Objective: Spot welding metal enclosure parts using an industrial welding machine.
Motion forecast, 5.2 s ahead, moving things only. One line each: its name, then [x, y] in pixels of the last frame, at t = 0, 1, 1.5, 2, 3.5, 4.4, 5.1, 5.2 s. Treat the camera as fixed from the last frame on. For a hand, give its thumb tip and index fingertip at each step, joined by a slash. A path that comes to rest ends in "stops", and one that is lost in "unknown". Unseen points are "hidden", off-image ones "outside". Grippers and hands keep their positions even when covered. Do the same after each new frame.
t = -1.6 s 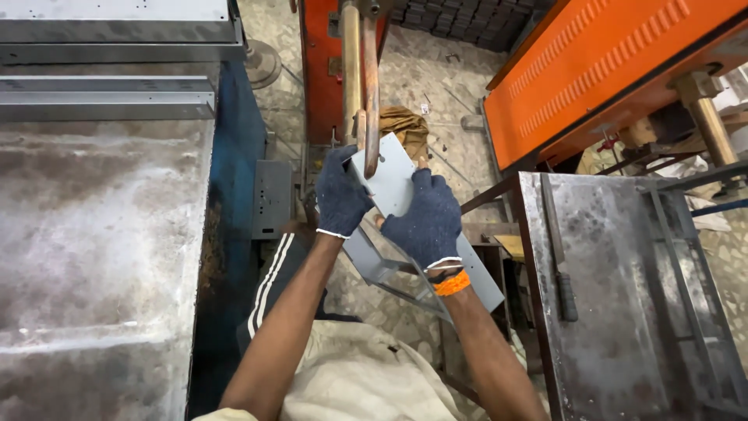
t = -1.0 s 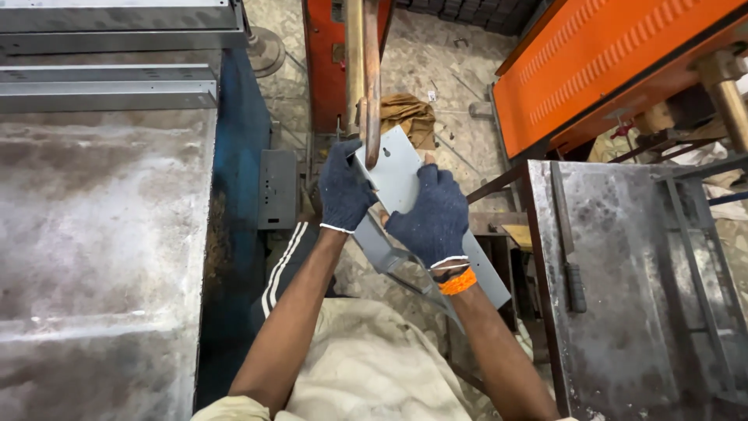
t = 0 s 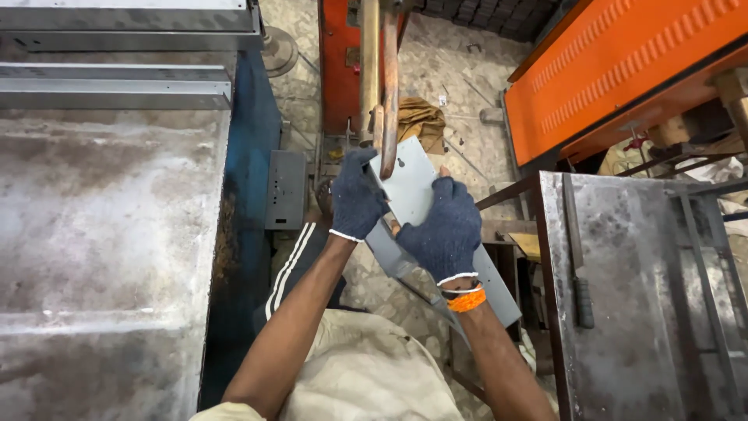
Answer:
grey sheet-metal enclosure frame: [425, 234] [425, 234] [423, 234] [417, 223] [428, 226] [446, 204] [427, 234] [421, 239]
left hand: [384, 189]/[371, 157] [383, 189]/[370, 155] [387, 191]/[372, 157] [376, 169]/[364, 140] [397, 203]/[367, 160] [403, 202]/[368, 168] [397, 205]/[371, 160] [393, 210]/[372, 162]
right hand: [398, 223]/[442, 170] [396, 222]/[444, 166] [395, 225]/[444, 168] [383, 203]/[437, 154] [403, 215]/[442, 154] [421, 217]/[434, 156] [403, 227]/[447, 165] [399, 232]/[448, 174]

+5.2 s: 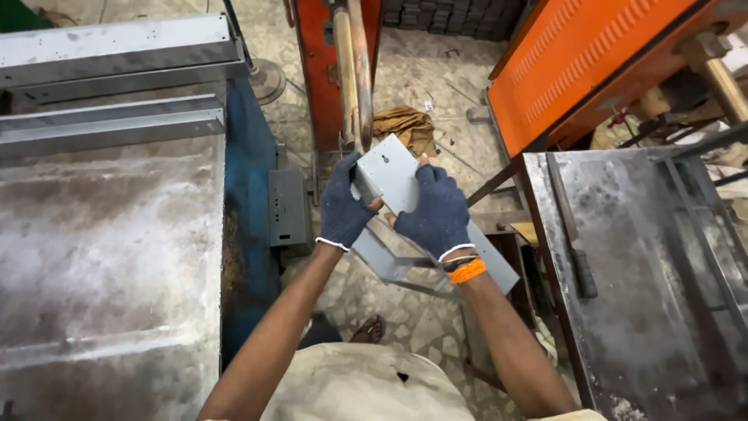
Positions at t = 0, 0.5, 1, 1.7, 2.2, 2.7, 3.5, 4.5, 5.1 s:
grey sheet-metal enclosure frame: [411, 220] [382, 234] [395, 265] [402, 290] [431, 281] [343, 251] [378, 284] [383, 286] [355, 276]
small flat metal strip: hidden hidden hidden [326, 207] [356, 181] [428, 229] [434, 259] hidden hidden
left hand: [382, 198]/[357, 155] [372, 198]/[365, 155] [354, 232]/[346, 195] [316, 219]/[316, 229] [344, 196]/[345, 205] [420, 243]/[419, 230] [418, 274]/[417, 267] [418, 274]/[426, 252] [416, 289]/[423, 267]
right hand: [389, 216]/[427, 155] [376, 217]/[422, 174] [378, 265]/[417, 199] [436, 357]/[516, 261] [539, 331]/[605, 233] [419, 287]/[421, 267] [412, 290]/[416, 285] [395, 298]/[402, 284] [390, 285]/[385, 273]

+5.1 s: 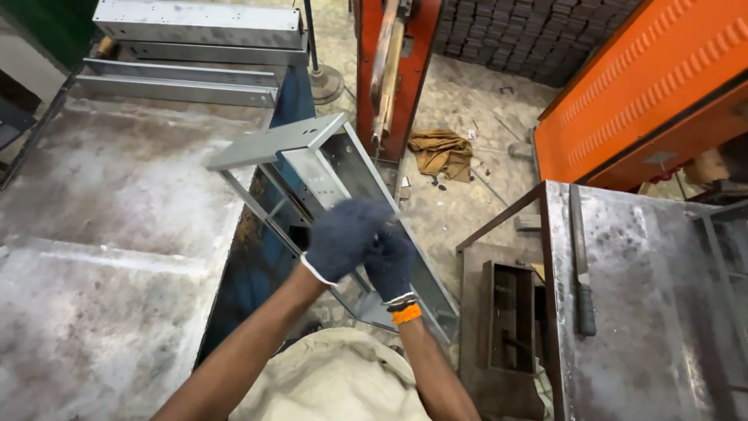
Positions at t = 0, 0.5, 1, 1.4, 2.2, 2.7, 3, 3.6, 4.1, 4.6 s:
grey sheet-metal enclosure frame: [333, 222] [346, 230] [317, 253] [309, 220] [326, 160] [327, 154] [329, 145] [330, 149] [328, 158] [324, 159]
small flat metal strip: hidden [308, 146] [332, 172] [305, 148] [332, 86] [328, 88] [335, 101] [389, 139] [405, 121] [395, 108]
left hand: [380, 240]/[389, 216] [293, 142]/[290, 160] [317, 178]/[316, 200] [294, 153]/[301, 172] [321, 92]/[325, 112] [315, 91]/[324, 112] [324, 101]/[329, 115] [338, 121]/[333, 100] [345, 121]/[337, 101] [344, 119]/[337, 108]
right hand: [368, 249]/[367, 238] [374, 261]/[388, 246] [400, 263]/[408, 234] [383, 199]/[388, 181] [355, 152]/[394, 107] [358, 159]/[397, 115] [378, 134]/[409, 122] [407, 145]/[402, 155] [410, 129]/[409, 117] [400, 105]/[388, 104]

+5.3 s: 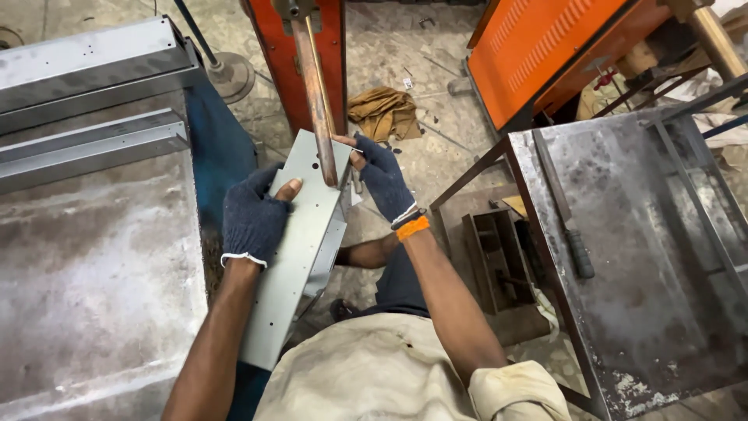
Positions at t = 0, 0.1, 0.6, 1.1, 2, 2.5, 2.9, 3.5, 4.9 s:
small flat metal strip: [351, 147] [352, 150] [355, 160] [356, 162] stops
right hand: [349, 153]/[337, 139] [349, 154]/[338, 140] [349, 164]/[341, 151] [351, 166]/[344, 153] [358, 168]/[351, 157] [355, 169]/[346, 155] [355, 177]/[355, 156] [329, 197]/[352, 158] [355, 169]/[347, 159]

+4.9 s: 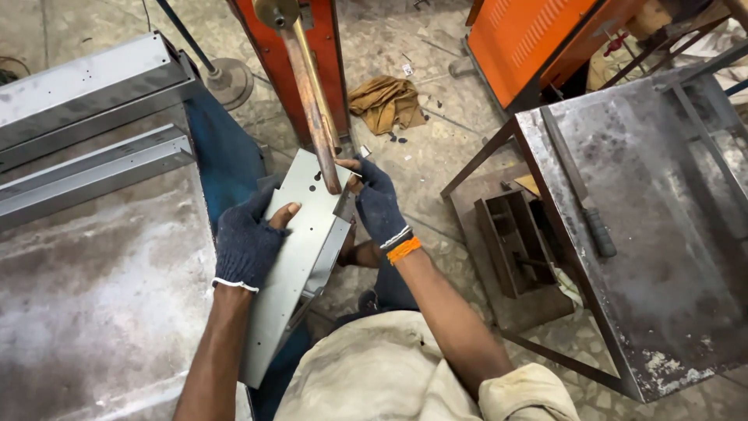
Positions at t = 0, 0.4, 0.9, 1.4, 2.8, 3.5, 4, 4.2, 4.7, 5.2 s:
grey sheet-metal enclosure frame: [294, 257] [293, 257] [289, 255] [286, 255] [265, 251] [267, 246] [274, 256] [284, 268] [324, 328] [427, 354]
small flat metal strip: [352, 173] [352, 171] [348, 171] [352, 175] [338, 194] [346, 191] [350, 195] [365, 206] [433, 231] [462, 278]
left hand: [298, 206]/[278, 190] [296, 204]/[278, 184] [291, 206]/[276, 185] [292, 202]/[282, 185] [273, 192]/[265, 193] [277, 191]/[267, 191] [281, 199]/[270, 208] [284, 208]/[275, 222] [328, 255]/[318, 267] [470, 299]/[453, 287]
right hand: [347, 177]/[339, 167] [347, 173]/[338, 160] [324, 209]/[344, 163] [327, 209]/[349, 169] [337, 201]/[344, 181] [348, 198]/[355, 201] [355, 199]/[360, 202] [369, 209]/[368, 198] [445, 238]/[451, 241] [490, 295]/[495, 289]

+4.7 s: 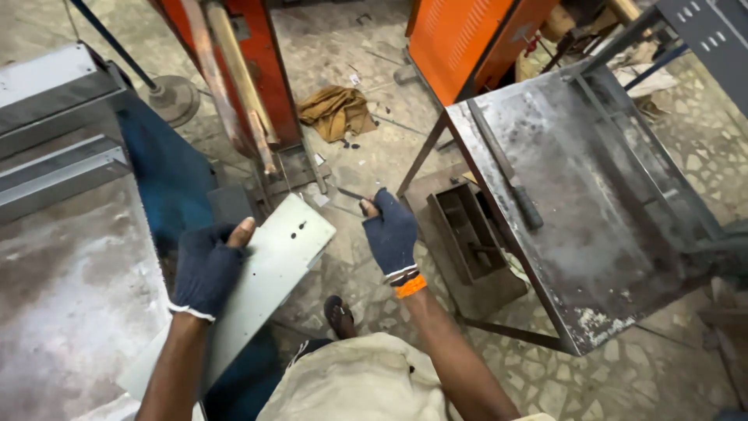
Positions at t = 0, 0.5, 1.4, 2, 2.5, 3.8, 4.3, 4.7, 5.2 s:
grey sheet-metal enclosure frame: [251, 290] [352, 307] [461, 265] [532, 223] [595, 161] [657, 123] [666, 124] stops
small flat metal strip: [353, 195] [383, 235] [422, 166] [418, 107] [457, 122] [500, 142] [482, 137] [375, 146] hidden
long flat file with black handle: [504, 164] [504, 164] [504, 164] [504, 164] [504, 164] [504, 164] [483, 144] [475, 125] [296, 145]
left hand: [252, 222]/[247, 237] [392, 255]/[380, 248] [440, 169]/[425, 169] [417, 107]/[411, 116] [453, 120]/[443, 118] [513, 135]/[508, 145] [494, 131]/[492, 134] [381, 146]/[386, 159] [188, 174]/[210, 174]
right hand: [365, 200]/[371, 203] [406, 246]/[411, 241] [494, 292]/[510, 302] [526, 197]/[552, 193] [579, 115]/[606, 121] [627, 88]/[650, 63] [481, 189]/[494, 174] [471, 158]/[478, 157] [372, 160]/[368, 141]

